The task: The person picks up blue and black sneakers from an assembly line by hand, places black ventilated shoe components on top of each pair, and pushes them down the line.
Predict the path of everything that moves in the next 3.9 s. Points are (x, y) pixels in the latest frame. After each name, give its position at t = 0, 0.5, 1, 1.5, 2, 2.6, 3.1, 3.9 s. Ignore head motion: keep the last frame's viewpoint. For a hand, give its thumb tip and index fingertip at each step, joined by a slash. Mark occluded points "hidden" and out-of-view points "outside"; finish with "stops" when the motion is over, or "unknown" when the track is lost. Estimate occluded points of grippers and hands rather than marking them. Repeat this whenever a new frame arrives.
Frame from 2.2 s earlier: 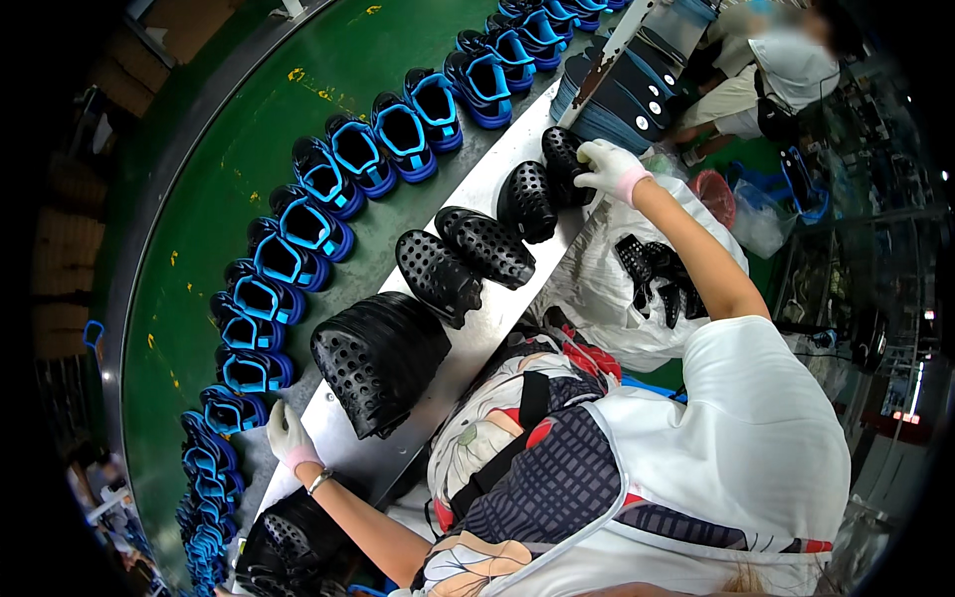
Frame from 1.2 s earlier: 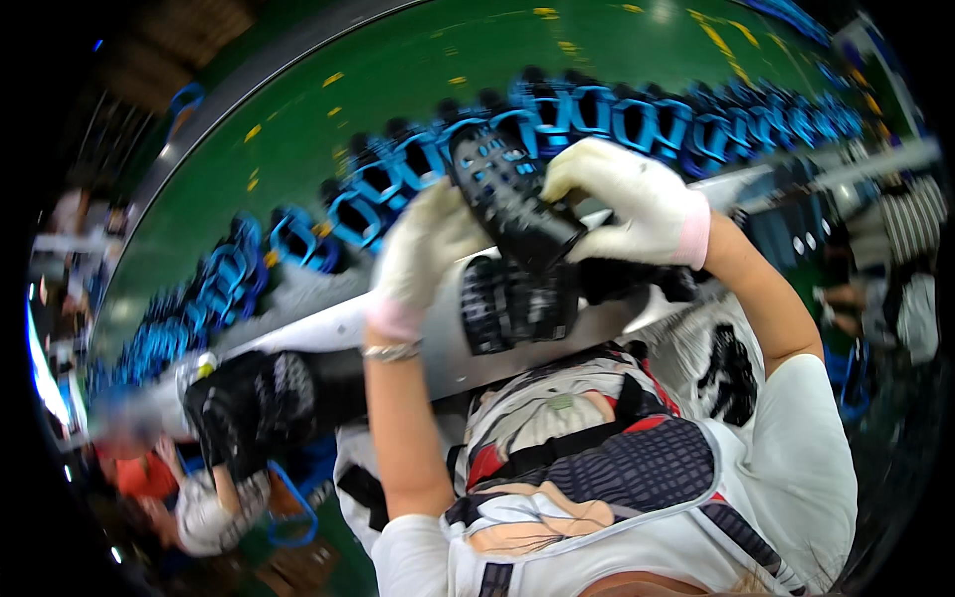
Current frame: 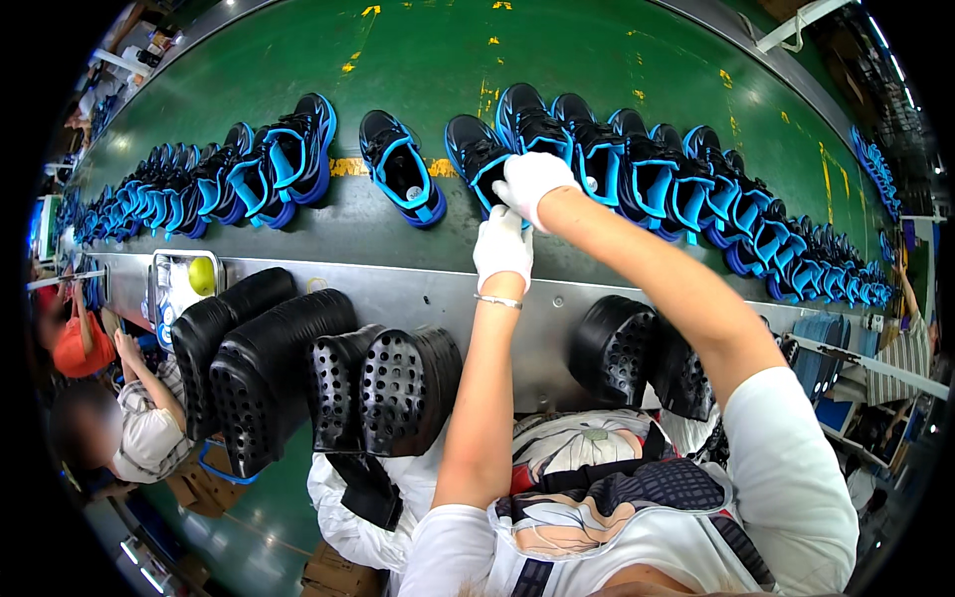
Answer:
black perforated shoe insert: (781, 358) (781, 358) (781, 358) (781, 358) (769, 345) (804, 356) (732, 286) (526, 164)
blue and black sneaker: (479, 161) (477, 164) (448, 154) (404, 146) stops
blue and black sneaker: (533, 131) (533, 131) (533, 131) (533, 131) (533, 131) (533, 131) (533, 131) (495, 125)
left hand: (524, 227)/(515, 217) (517, 225)/(510, 229) (485, 203)/(472, 195) (525, 241)/(519, 223) (551, 276)/(543, 259) (572, 278)/(561, 260) (746, 207)/(744, 210) (497, 122)/(501, 98)
right hand: (498, 189)/(518, 190) (488, 196)/(494, 193) (555, 191)/(556, 176) (811, 359)/(811, 352) (751, 371)/(765, 357) (779, 377)/(798, 355) (757, 342)/(759, 271) (557, 187)/(574, 192)

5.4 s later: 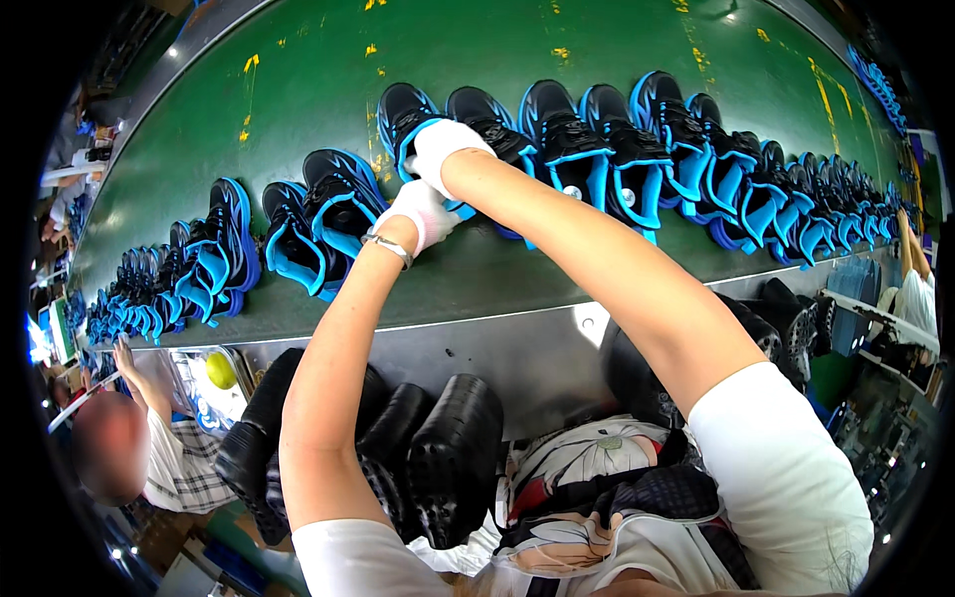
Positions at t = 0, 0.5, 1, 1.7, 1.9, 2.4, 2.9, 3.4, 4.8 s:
black perforated shoe insert: (802, 303) (802, 303) (802, 303) (826, 309) (825, 270) (649, 270) (642, 241) (592, 232) hidden
blue and black sneaker: (415, 137) (409, 189) hidden hidden hidden hidden hidden (369, 206) (369, 206)
blue and black sneaker: (489, 134) (489, 134) (489, 134) (489, 134) (489, 134) (489, 134) (489, 134) (489, 134) (432, 159)
left hand: (457, 216)/(449, 211) (412, 259)/(416, 219) (678, 336)/(695, 290) (653, 391)/(654, 354) (733, 363)/(732, 314) (669, 310)/(676, 286) (674, 293)/(673, 267) (514, 255)/(488, 223) (485, 247)/(482, 235)
right hand: (412, 167)/(425, 165) (805, 234)/(792, 208) (832, 334)/(833, 326) (838, 351)/(846, 338) (847, 358)/(857, 333) (727, 381)/(725, 333) (750, 352)/(729, 327) (684, 283)/(685, 267) (452, 211)/(447, 207)

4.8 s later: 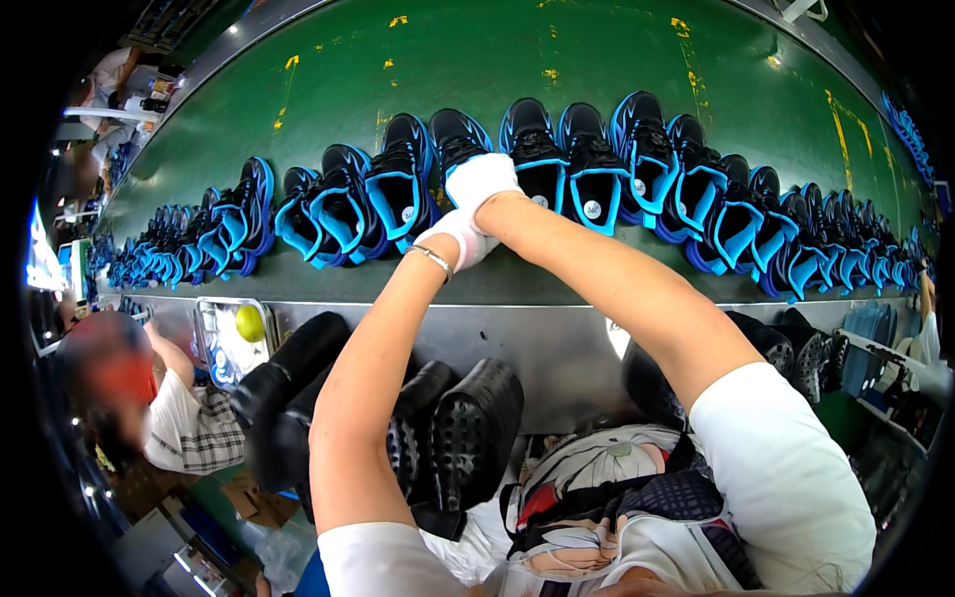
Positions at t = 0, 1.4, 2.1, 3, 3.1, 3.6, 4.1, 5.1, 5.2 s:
black perforated shoe insert: hidden hidden hidden (821, 353) (812, 347) (855, 349) (676, 305) (617, 192) hidden
blue and black sneaker: (591, 164) (591, 164) (566, 168) (428, 165) stops
blue and black sneaker: (643, 152) (643, 152) (624, 155) (620, 184) (620, 184) (620, 184) (620, 184) (609, 195) (610, 184)
left hand: (495, 234)/(497, 227) (447, 172)/(436, 174) (555, 191)/(528, 186) (655, 213)/(635, 199) (644, 239)/(631, 220) (720, 305)/(697, 267) (712, 305)/(720, 287) (622, 155)/(602, 144) (631, 168)/(605, 157)
right hand: (468, 195)/(466, 193) (477, 185)/(477, 160) (639, 227)/(628, 212) (831, 381)/(835, 369) (812, 383)/(824, 363) (854, 394)/(870, 368) (752, 385)/(750, 331) (658, 217)/(666, 212) (645, 206)/(644, 199)

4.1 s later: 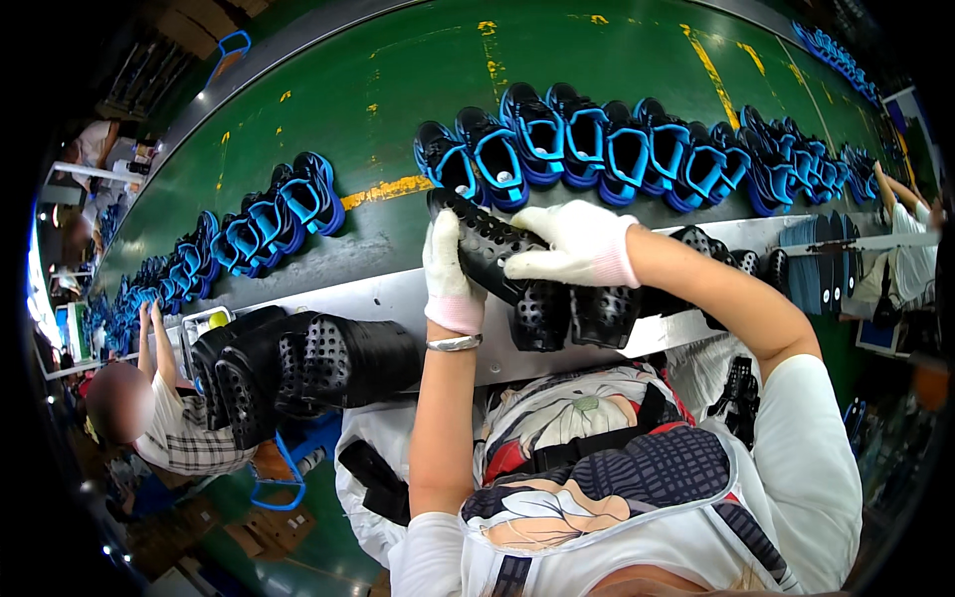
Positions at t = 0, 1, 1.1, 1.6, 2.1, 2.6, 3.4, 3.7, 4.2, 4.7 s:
black perforated shoe insert: (485, 242) (441, 171) hidden hidden hidden hidden hidden hidden hidden hidden
black perforated shoe insert: hidden hidden hidden hidden hidden (796, 279) (797, 278) (742, 179) (514, 246) (487, 197)
blue and black sneaker: (448, 163) (433, 177) (434, 169) (426, 171) (419, 162) (373, 179) stops
left hand: (445, 209)/(469, 199) (421, 143)/(413, 141) (429, 150)/(416, 150) (480, 208)/(476, 216) (462, 208)/(453, 207) (421, 225)/(410, 209) (466, 231)/(456, 218) (551, 188)/(550, 174) (497, 230)/(505, 203) (490, 212)/(485, 203)
right hand: (513, 268)/(527, 230) (459, 178)/(475, 174) (455, 176)/(459, 171) (438, 187)/(444, 182) (439, 188)/(448, 181) (804, 277)/(804, 275) (799, 297)/(802, 283) (775, 254)/(775, 227) (567, 282)/(563, 238) (512, 199)/(542, 200)

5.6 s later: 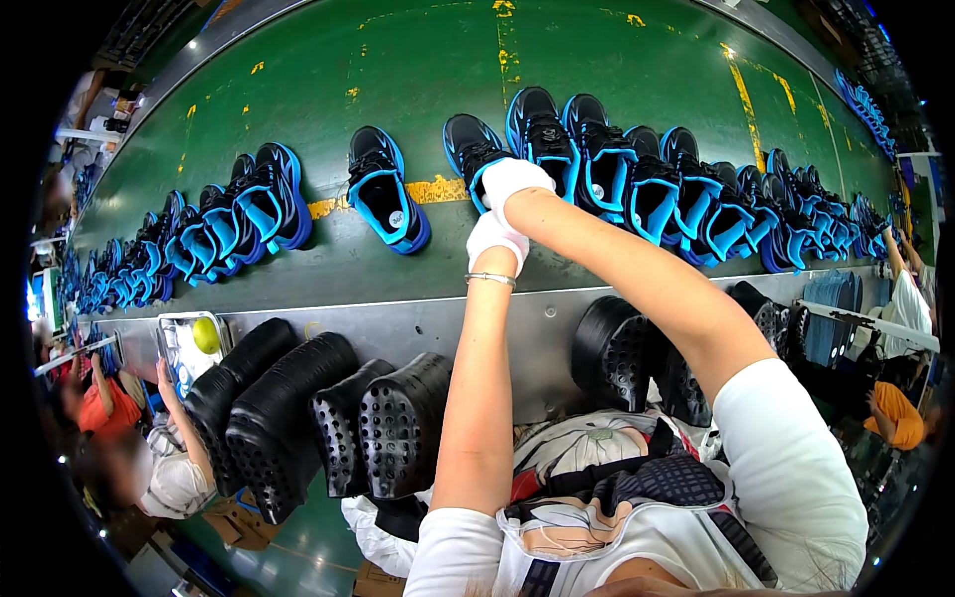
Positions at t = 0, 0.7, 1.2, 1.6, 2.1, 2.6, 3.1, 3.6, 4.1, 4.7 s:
black perforated shoe insert: (774, 330) (774, 330) (774, 330) (774, 330) (778, 327) (780, 336) (596, 279) (594, 225) hidden hidden
blue and black sneaker: (477, 158) (468, 157) (438, 169) stops
blue and black sneaker: (542, 137) (542, 137) (519, 165) (541, 174) (533, 170) (533, 170) (533, 170) (538, 172) (534, 167) (527, 168)
left hand: (519, 224)/(511, 227) (500, 210)/(481, 192) (538, 213)/(529, 195) (572, 217)/(551, 206) (542, 265)/(524, 235) (710, 289)/(694, 260) (550, 253)/(567, 229) (540, 157)/(524, 144) (555, 195)/(542, 195) (573, 227)/(560, 229)
right hand: (494, 188)/(493, 186) (520, 195)/(528, 189) (823, 312)/(815, 303) (797, 349)/(794, 342) (766, 350)/(778, 331) (786, 366)/(801, 321) (642, 325)/(658, 294) (621, 240)/(639, 225) (556, 197)/(563, 193) (545, 197)/(544, 193)

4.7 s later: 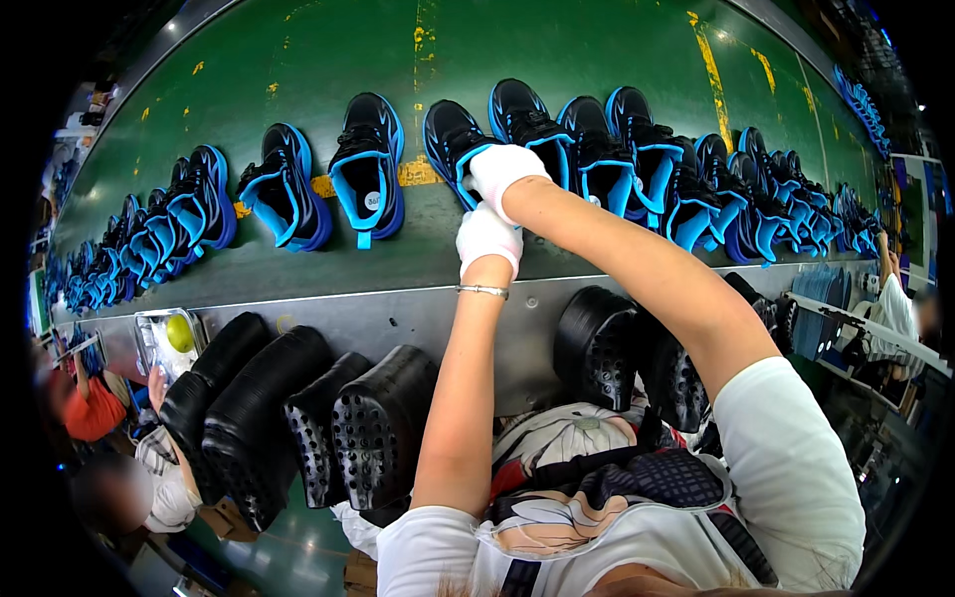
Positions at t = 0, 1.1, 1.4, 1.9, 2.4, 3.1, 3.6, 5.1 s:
black perforated shoe insert: hidden (790, 326) (789, 321) (786, 322) (821, 311) (577, 286) (553, 188) hidden
blue and black sneaker: (460, 152) (439, 166) (439, 166) (439, 166) (439, 166) (439, 166) (439, 166) (405, 158)
blue and black sneaker: (530, 128) (530, 128) (530, 128) (530, 128) (530, 128) (530, 128) (530, 128) (482, 148)
left hand: (511, 215)/(499, 217) (487, 255)/(470, 227) (502, 287)/(489, 264) (497, 306)/(488, 287) (506, 305)/(490, 277) (532, 254)/(544, 225) (528, 214)/(518, 191) (497, 200)/(481, 181)
right hand: (477, 183)/(478, 178) (786, 338)/(788, 330) (772, 336)/(780, 322) (771, 337)/(780, 325) (806, 330)/(819, 319) (590, 307)/(604, 262) (569, 198)/(596, 193) (619, 175)/(613, 157)

